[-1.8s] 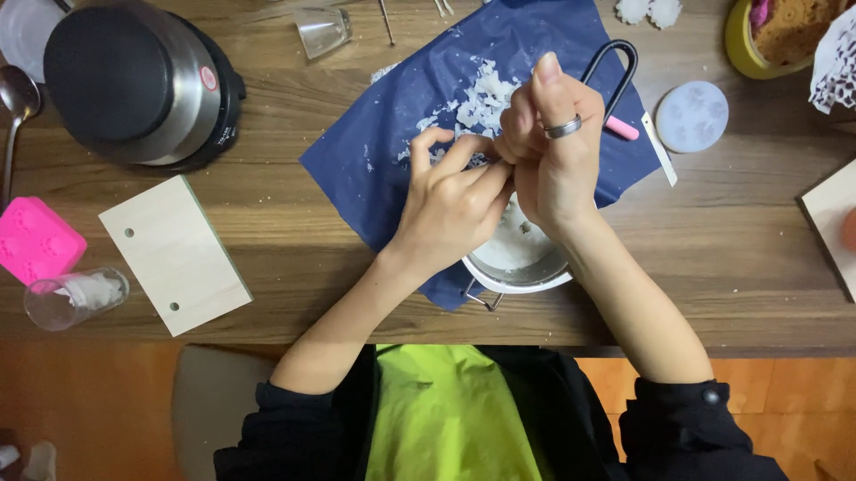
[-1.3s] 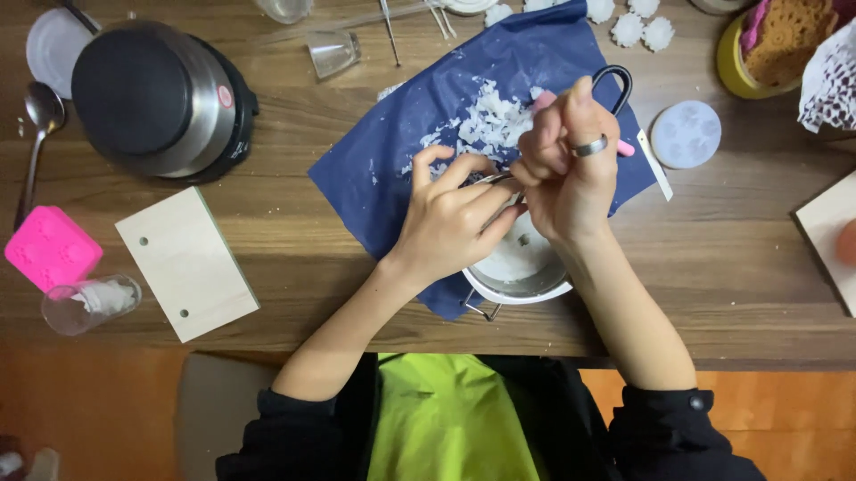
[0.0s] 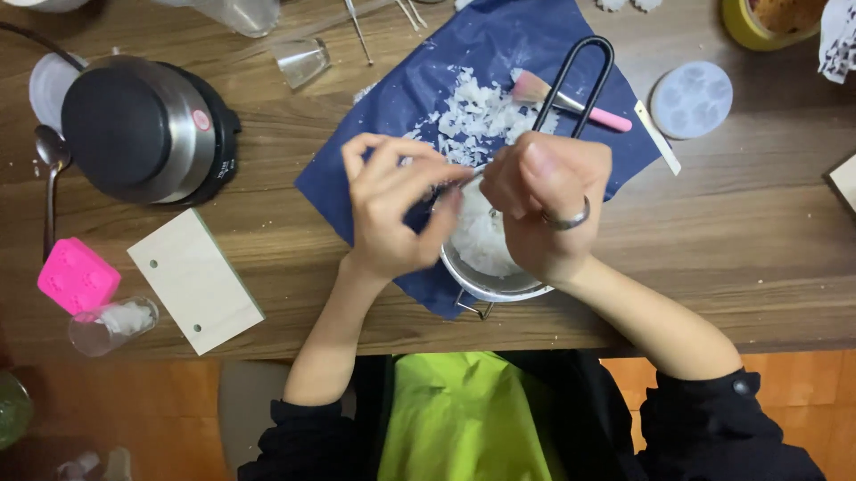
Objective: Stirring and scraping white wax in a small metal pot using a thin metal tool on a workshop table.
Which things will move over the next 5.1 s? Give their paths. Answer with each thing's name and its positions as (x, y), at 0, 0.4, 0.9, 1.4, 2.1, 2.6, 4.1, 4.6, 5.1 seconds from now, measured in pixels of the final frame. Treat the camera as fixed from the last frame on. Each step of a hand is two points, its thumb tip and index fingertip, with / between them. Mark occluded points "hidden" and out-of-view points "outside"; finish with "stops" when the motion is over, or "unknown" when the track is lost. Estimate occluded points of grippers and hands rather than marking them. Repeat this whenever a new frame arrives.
left hand: (456, 187)/(469, 179) (490, 207)/(475, 219) (488, 204)/(462, 221) (465, 206)/(463, 222) (472, 212)/(461, 228) (465, 208)/(459, 228) (453, 173)/(450, 155) (482, 208)/(482, 208) (474, 202)/(475, 210)
right hand: (523, 154)/(538, 210) (487, 188)/(495, 234) (475, 186)/(493, 239) (449, 226)/(477, 282) (452, 228)/(496, 260) (449, 233)/(505, 252) (556, 155)/(572, 205) (509, 175)/(526, 233) (507, 173)/(515, 236)

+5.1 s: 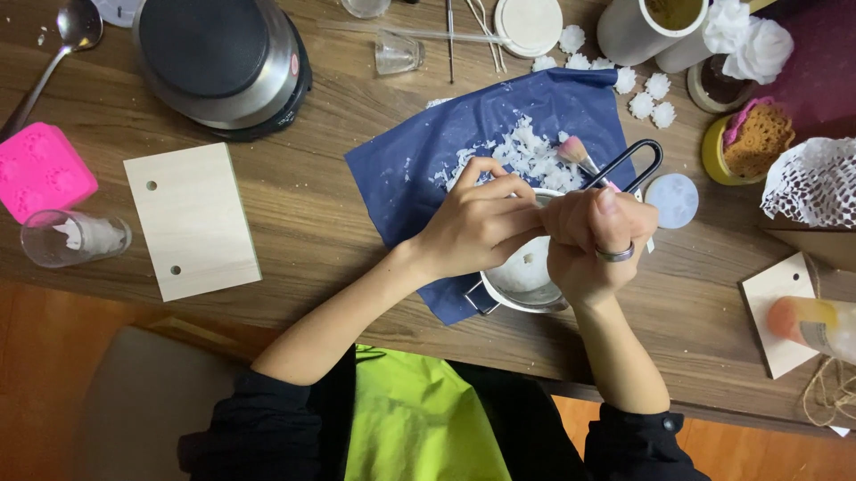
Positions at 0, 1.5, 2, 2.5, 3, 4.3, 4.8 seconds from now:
left hand: (548, 218)/(542, 226) (555, 223)/(551, 225) (553, 225)/(546, 228) (554, 227)/(561, 213) (557, 224)/(557, 225) (551, 223)/(543, 226) (543, 213)/(532, 226)
right hand: (604, 200)/(578, 253) (637, 203)/(595, 253) (625, 234)/(594, 260) (683, 211)/(640, 265) (638, 209)/(594, 255) (612, 221)/(588, 259) (601, 188)/(575, 232)

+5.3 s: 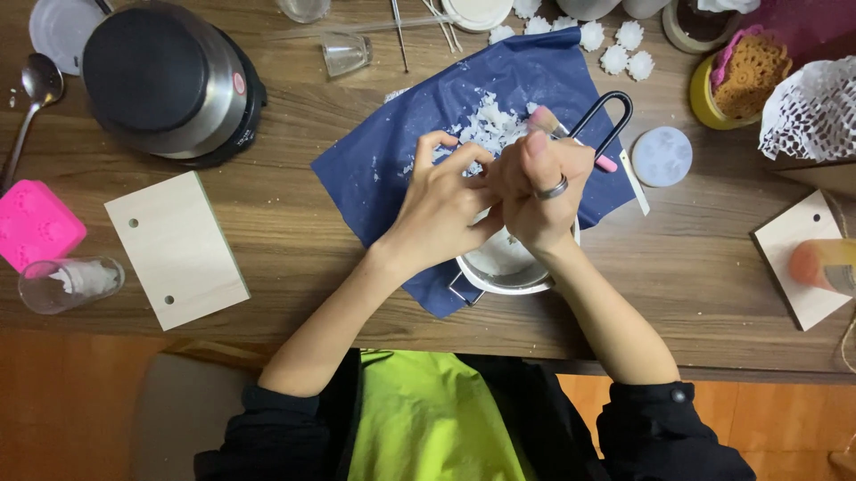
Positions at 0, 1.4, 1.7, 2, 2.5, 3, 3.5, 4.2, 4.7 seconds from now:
thin metal stirring tool: hidden hidden (530, 199) (559, 221) (613, 205) hidden hidden hidden hidden
left hand: (507, 203)/(492, 211) (508, 201)/(512, 192) (508, 210)/(502, 204) (514, 225)/(508, 215) (517, 221)/(509, 219) (516, 200)/(513, 201) (516, 196)/(512, 206) (511, 199)/(505, 212) (518, 196)/(518, 205)
right hand: (535, 139)/(530, 195) (589, 57)/(543, 135) (572, 75)/(528, 160) (622, 78)/(562, 168) (756, 52)/(653, 150) (579, 138)/(533, 210) (575, 145)/(528, 211) (552, 165)/(528, 230) (586, 167)/(536, 220)

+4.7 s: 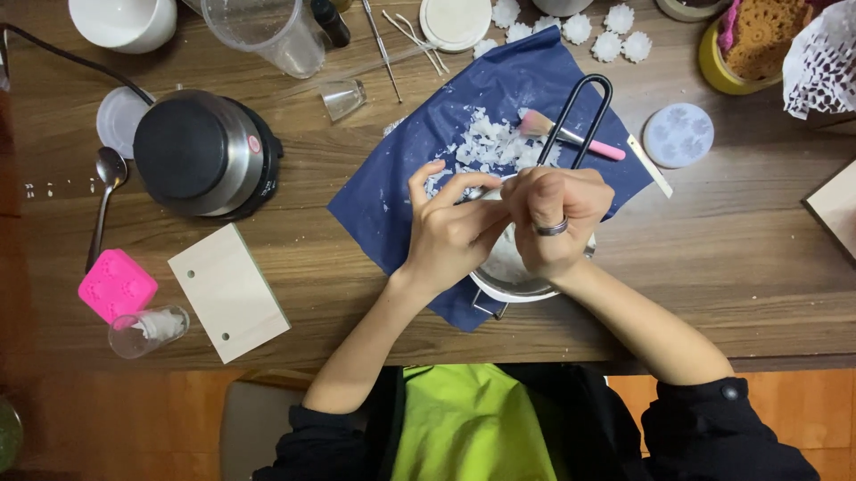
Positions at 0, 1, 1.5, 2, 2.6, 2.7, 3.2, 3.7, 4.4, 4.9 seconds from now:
thin metal stirring tool: hidden hidden hidden hidden hidden hidden hidden (540, 242) (570, 279) (711, 203)
left hand: (512, 206)/(513, 215) (505, 192)/(504, 210) (505, 196)/(511, 204) (501, 203)/(511, 204) (508, 199)/(500, 213) (514, 197)/(502, 213) (518, 208)/(511, 204) (509, 241)/(520, 221) (511, 233)/(518, 228) (498, 236)/(514, 235)
right hand: (550, 175)/(522, 230) (533, 120)/(512, 186) (535, 103)/(515, 169) (531, 93)/(535, 160) (546, 71)/(544, 143) (545, 68)/(544, 143) (551, 101)/(533, 188) (618, 205)/(557, 242) (542, 299)/(535, 281) (673, 185)/(644, 209)

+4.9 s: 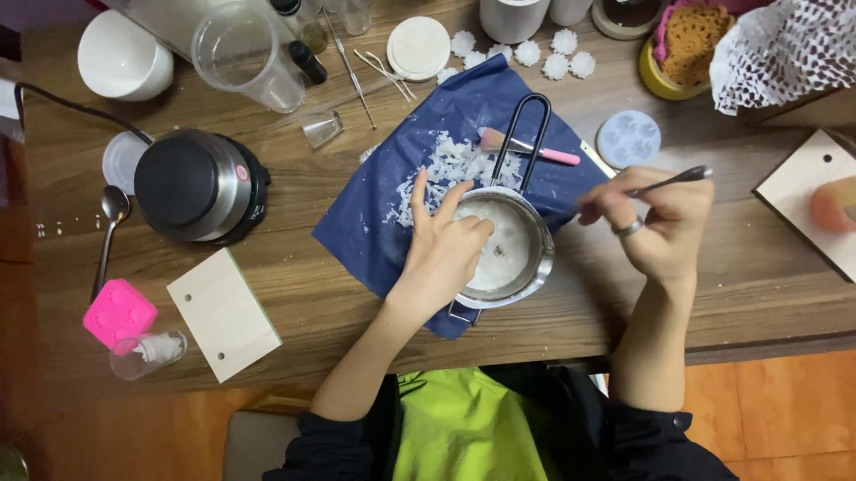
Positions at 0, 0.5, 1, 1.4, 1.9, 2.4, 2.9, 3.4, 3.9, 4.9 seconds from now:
thin metal stirring tool: (634, 194) (627, 186) (593, 194) (543, 208) (518, 220) (528, 223) (521, 233) (518, 189) (508, 183) (485, 201)
left hand: (467, 243)/(481, 241) (475, 245)/(475, 250) (461, 234)/(463, 234) (409, 213)/(414, 212) (483, 233)/(491, 217) (489, 230)/(491, 228) (494, 228)/(491, 232) (483, 209)/(491, 219) (477, 208)/(480, 224) (490, 210)/(486, 209)
right hand: (600, 181)/(581, 204) (616, 171)/(591, 187) (590, 176)/(571, 196) (527, 198)/(528, 214) (495, 219)/(503, 235) (503, 224)/(502, 239) (500, 237)/(504, 243) (496, 190)/(495, 215) (487, 184)/(490, 210) (522, 111)/(514, 165)

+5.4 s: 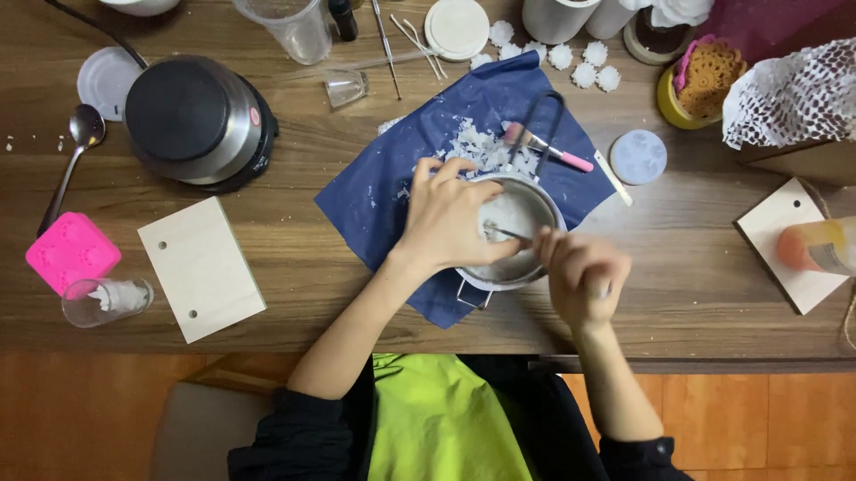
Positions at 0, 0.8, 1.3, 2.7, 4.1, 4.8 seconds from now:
thin metal stirring tool: (527, 240) (520, 209) hidden hidden (528, 181) (601, 185)
left hand: (524, 244)/(500, 196) (489, 194)/(510, 185) (518, 207)/(519, 205) (506, 197)/(505, 212) (520, 193)/(520, 194) (535, 226)/(542, 202)
right hand: (615, 271)/(570, 296) (613, 172)/(558, 223) (591, 180)/(537, 225) (569, 148)/(529, 192) (595, 88)/(565, 157) (758, 135)/(692, 166)

